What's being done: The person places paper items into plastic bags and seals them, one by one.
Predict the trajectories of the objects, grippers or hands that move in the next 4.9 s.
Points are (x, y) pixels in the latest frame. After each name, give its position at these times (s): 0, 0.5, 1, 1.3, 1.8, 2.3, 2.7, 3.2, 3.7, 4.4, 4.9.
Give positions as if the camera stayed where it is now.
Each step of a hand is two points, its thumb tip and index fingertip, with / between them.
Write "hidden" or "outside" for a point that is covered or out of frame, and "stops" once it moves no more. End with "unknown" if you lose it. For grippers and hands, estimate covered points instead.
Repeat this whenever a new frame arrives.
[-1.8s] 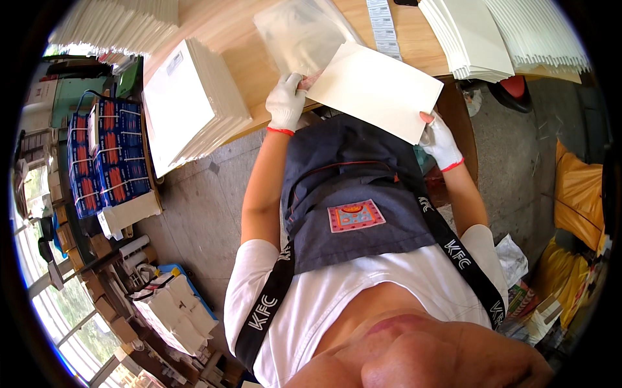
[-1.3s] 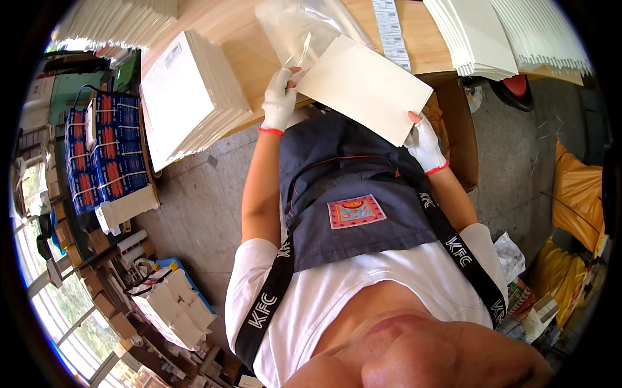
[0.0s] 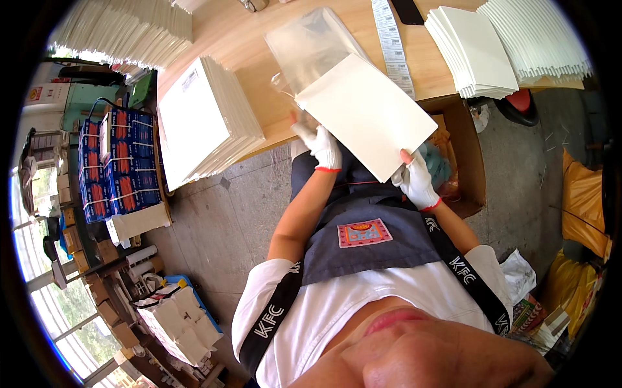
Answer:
cream paper booklet: (367, 113) (343, 78) (332, 80) (331, 84) (333, 83) (331, 93) (332, 93) (332, 93) (328, 114) (317, 114) (195, 114)
clear plastic bag: (319, 66) (334, 75) (330, 84) (331, 86) (333, 85) (330, 93) (330, 92) (330, 92) (327, 111) (316, 112) (195, 114)
long strip of barcode labels: (393, 50) (393, 50) (393, 50) (393, 50) (393, 50) (393, 50) (407, 89) (421, 100) (411, 71) stops
small barcode sticker: hidden hidden hidden hidden hidden hidden hidden (419, 147) (350, 107) (324, 78) (189, 72)
left hand: (320, 113)/(298, 106) (350, 145)/(355, 137) (320, 143)/(325, 144) (313, 145)/(321, 147) (321, 140)/(321, 135) (303, 136)/(300, 135) (349, 144)/(354, 140) (407, 149)/(407, 148) (308, 166)/(309, 162) (287, 163)/(289, 151) (182, 174)/(176, 166)
right hand: (405, 148)/(398, 145) (375, 130)/(365, 125) (334, 144)/(335, 140) (355, 140)/(355, 136) (423, 134)/(422, 122) (387, 106)/(394, 105) (417, 130)/(415, 125) (426, 160)/(432, 155) (357, 97)/(355, 97) (362, 143)/(363, 148) (233, 110)/(247, 116)

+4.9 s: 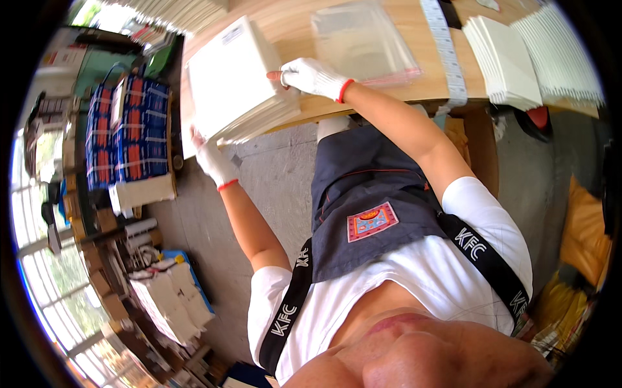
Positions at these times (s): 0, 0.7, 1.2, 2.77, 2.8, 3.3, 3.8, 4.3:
cream paper booklet: hidden (509, 66) (513, 67) (384, 68) (384, 67) (374, 70) (374, 74) (377, 78)
clear plastic bag: (363, 45) (363, 45) (370, 47) (377, 69) (377, 68) (372, 72) (373, 77) (374, 78)
left hand: (205, 139)/(199, 131) (325, 133)/(327, 124) (358, 89)/(357, 81) (375, 129)/(379, 133) (372, 127)/(376, 131) (351, 127)/(356, 131) (340, 137)/(340, 131) (347, 128)/(348, 125)
right hand: (278, 76)/(289, 86) (534, 101)/(529, 98) (522, 84)/(517, 78) (418, 121)/(406, 113) (416, 121)/(401, 114) (362, 131)/(365, 126) (477, 169)/(480, 163) (411, 107)/(413, 103)

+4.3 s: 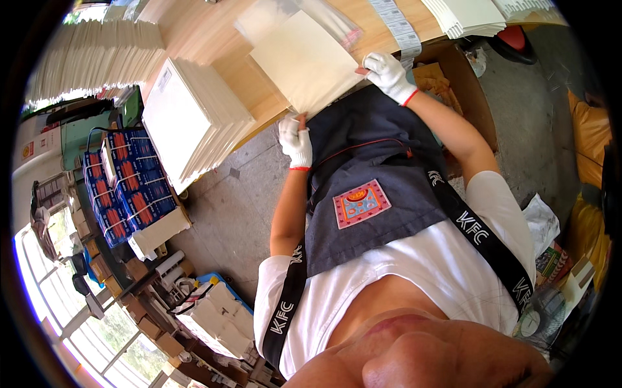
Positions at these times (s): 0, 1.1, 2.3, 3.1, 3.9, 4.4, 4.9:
cream paper booklet: (306, 62) (303, 67) (302, 94) (175, 124) (175, 118) stops
clear plastic bag: (306, 62) (303, 67) (302, 94) (175, 124) (175, 118) stops
cream paper booklet: (471, 10) (471, 10) (471, 10) (471, 10) (463, 2) (378, 75) (360, 62)
long strip of barcode labels: (398, 27) (385, 43) (387, 20) stops
small barcode sticker: hidden (400, 89) (295, 54) (167, 78) stops
left hand: (306, 119)/(305, 115) (391, 96)/(395, 97) (297, 140)/(299, 136) (209, 183)/(202, 178) (297, 93)/(294, 79) (289, 70)/(291, 59) (274, 68)/(277, 60)
right hand: (362, 73)/(363, 68) (410, 97)/(415, 92) (361, 100)/(375, 100) (293, 43)/(290, 54) (490, 11)/(483, 7) (429, 70)/(411, 64) (405, 85)/(397, 79)

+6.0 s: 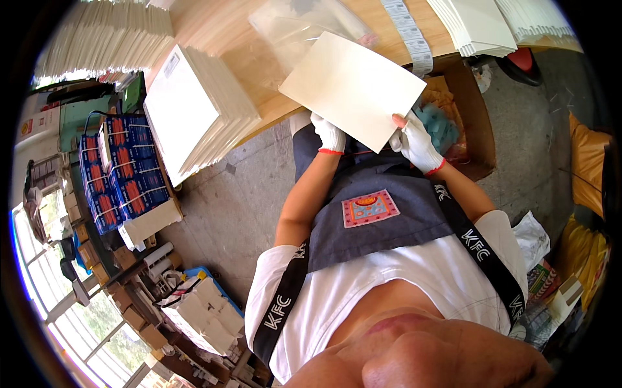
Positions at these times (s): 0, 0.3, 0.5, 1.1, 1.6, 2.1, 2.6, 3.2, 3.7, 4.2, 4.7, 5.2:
cream paper booklet: (354, 89) (351, 90) (350, 79) (340, 53) (334, 57) (334, 59) (334, 62) (324, 68) (327, 68) (327, 68) (327, 68) (330, 91)
clear plastic bag: (301, 47) (309, 47) (317, 51) (337, 53) (332, 59) (333, 61) (330, 60) (320, 64) (325, 64) (325, 64) (325, 64) (327, 86)
long strip of barcode labels: (410, 35) (410, 35) (410, 35) (410, 35) (410, 35) (410, 35) (410, 35) (410, 35) (413, 53) (416, 59) (409, 54) (401, 1)
small barcode sticker: hidden hidden hidden hidden hidden hidden hidden hidden hidden hidden (430, 83) (341, 59)
left hand: (331, 102)/(329, 97) (334, 116)/(336, 111) (344, 120)/(346, 117) (330, 114)/(334, 118) (323, 119)/(329, 122) (313, 127)/(313, 122) (320, 122)/(319, 121) (318, 123)/(319, 119) (396, 105)/(393, 99) (398, 99)/(403, 99) (395, 108)/(400, 107) (315, 148)/(314, 145)
right hand: (398, 114)/(387, 111) (383, 124)/(378, 121) (378, 119)/(373, 114) (352, 98)/(339, 85) (334, 121)/(336, 116) (468, 137)/(469, 131) (386, 89)/(387, 86) (433, 95)/(437, 84) (425, 100)/(421, 98) (443, 100)/(444, 94) (436, 92)/(441, 86) (350, 51)/(350, 50)

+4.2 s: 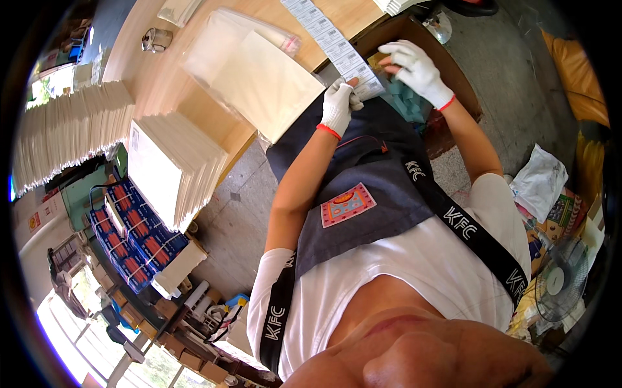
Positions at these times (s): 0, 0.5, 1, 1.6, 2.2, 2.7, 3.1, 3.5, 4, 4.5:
cream paper booklet: (265, 85) (265, 85) (277, 105) (271, 109) (150, 171) stops
clear plastic bag: (262, 82) (262, 82) (273, 101) (270, 107) (150, 170) stops
cream paper booklet: outside outside outside outside outside outside outside outside (292, 99) (294, 70)
long strip of barcode labels: (332, 45) (326, 42) outside stops
small barcode sticker: hidden (363, 60) (277, 70) (253, 76) (129, 145) stops
left hand: (349, 85)/(354, 82) (350, 95)/(356, 91) (289, 160)/(287, 157) (281, 154)/(285, 147) (165, 216)/(158, 207) (249, 202)/(246, 194) (263, 165)/(260, 155) (263, 95)/(257, 86) (243, 90)/(241, 81) (235, 91)/(235, 82)
right hand: (393, 68)/(391, 61) (375, 65)/(376, 58) (283, 59)/(283, 57) (332, 88)/(343, 83) (174, 151)/(197, 143) (383, 8)/(376, 7) outside outside (351, 61)/(339, 60) (356, 57)/(345, 55)

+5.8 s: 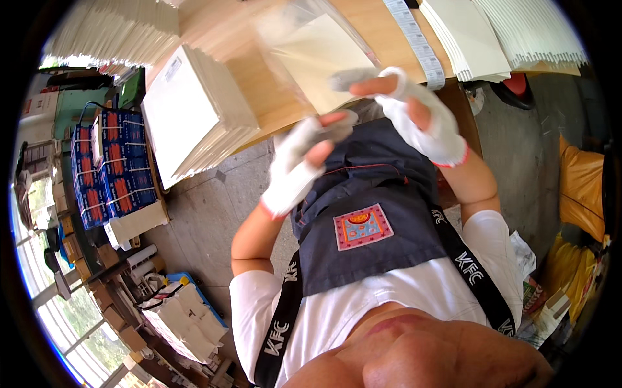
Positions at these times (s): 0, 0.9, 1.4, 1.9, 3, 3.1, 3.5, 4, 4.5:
cream paper booklet: (326, 60) (328, 59) (325, 72) (317, 69) (317, 78) (317, 75) (314, 86) (317, 80) (314, 86)
clear plastic bag: (321, 58) (326, 59) (324, 74) (317, 72) (318, 80) (317, 77) (313, 85) (316, 77) (313, 83)
long strip of barcode labels: (417, 43) (417, 43) (417, 43) (417, 43) (417, 43) (417, 43) (417, 43) (425, 57) (425, 73)
left hand: (345, 160)/(354, 138) (319, 128)/(306, 123) (308, 130)/(309, 126) (313, 133)/(319, 133) (305, 132)/(306, 127) (315, 131)/(314, 129) (295, 133)/(293, 133) (334, 105)/(333, 91) (410, 122)/(407, 126)
right hand: (408, 110)/(350, 99) (371, 156)/(363, 146) (384, 236)/(374, 218) (335, 111)/(324, 100) (421, 123)/(425, 118) (396, 111)/(386, 96) (359, 97)/(367, 94) (426, 96)/(430, 89) (429, 138)/(434, 134)

